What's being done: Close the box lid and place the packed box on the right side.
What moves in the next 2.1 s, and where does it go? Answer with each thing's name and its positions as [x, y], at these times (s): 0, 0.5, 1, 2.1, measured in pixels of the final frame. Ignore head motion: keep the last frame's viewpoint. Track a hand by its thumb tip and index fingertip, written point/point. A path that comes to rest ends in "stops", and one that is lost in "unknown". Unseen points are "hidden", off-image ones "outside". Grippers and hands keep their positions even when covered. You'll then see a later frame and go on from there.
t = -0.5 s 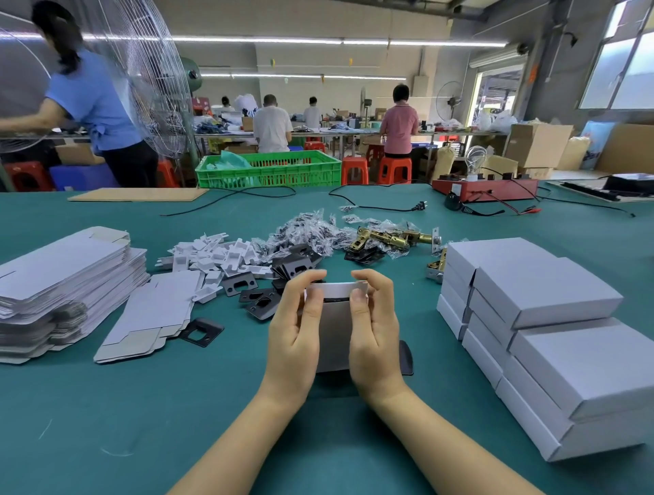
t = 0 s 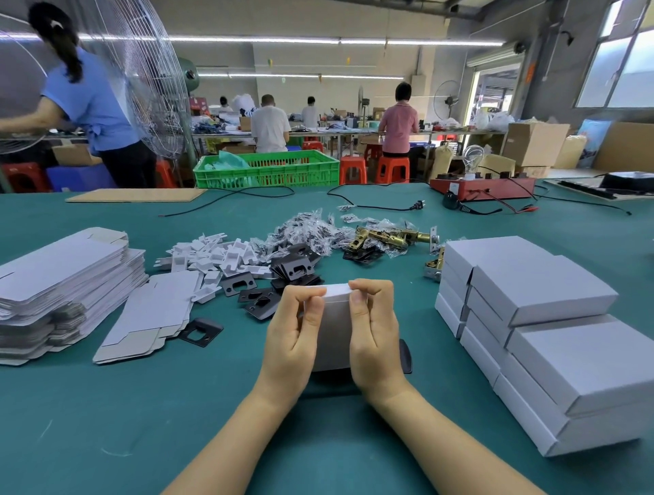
small white cardboard box: [333, 329] [332, 323] [325, 339] [584, 339]
left hand: [317, 299]/[326, 295] [322, 297]/[320, 274] [304, 292]/[330, 302] [314, 300]/[327, 318]
right hand: [356, 291]/[350, 287] [341, 285]/[342, 279] [303, 361]/[313, 295] [518, 320]/[591, 310]

